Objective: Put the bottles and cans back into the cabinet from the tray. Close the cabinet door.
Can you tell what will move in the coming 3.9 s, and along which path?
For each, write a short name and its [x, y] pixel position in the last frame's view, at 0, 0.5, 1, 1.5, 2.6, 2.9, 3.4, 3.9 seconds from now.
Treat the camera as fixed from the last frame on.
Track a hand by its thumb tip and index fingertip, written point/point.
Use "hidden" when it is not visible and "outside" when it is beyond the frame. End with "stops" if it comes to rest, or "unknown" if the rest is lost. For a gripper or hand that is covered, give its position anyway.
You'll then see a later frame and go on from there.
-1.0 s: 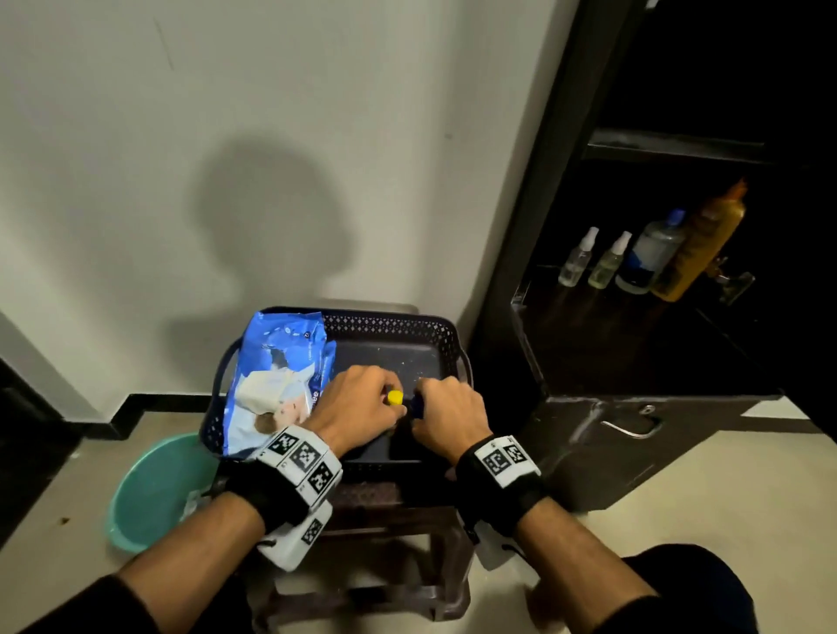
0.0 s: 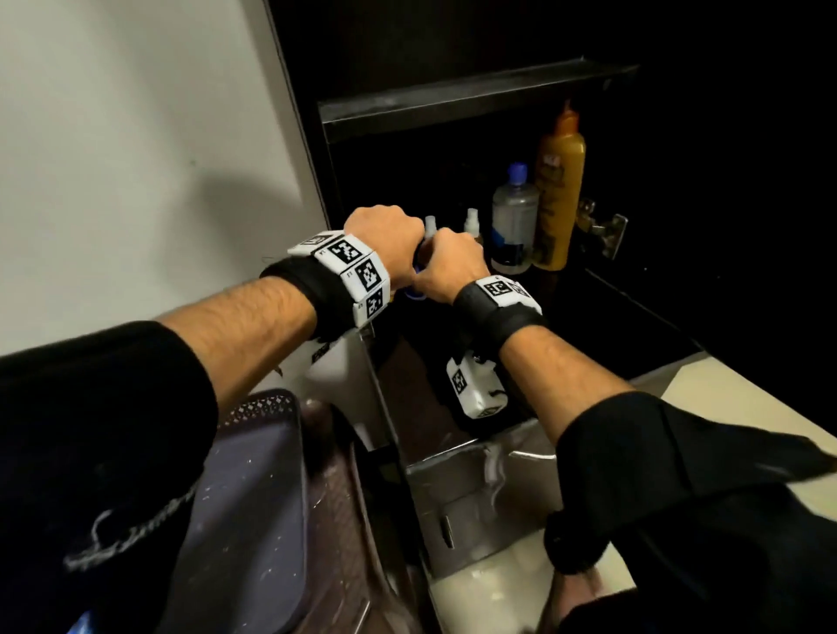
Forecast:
dark mirrored cabinet door: [745, 209] [745, 209] [745, 209] [745, 209] outside [801, 140] [515, 171] [489, 141]
left hand: [417, 272]/[404, 251] [405, 267]/[397, 249] [399, 268]/[390, 253] [408, 266]/[396, 256] outside outside/[751, 430] [393, 280]/[372, 295] [353, 237]/[337, 258]
right hand: [410, 271]/[429, 235] [422, 281]/[431, 237] [450, 312]/[446, 290] [491, 321]/[492, 304] outside [680, 496]/[704, 505] [379, 349]/[421, 361] [345, 298]/[378, 305]

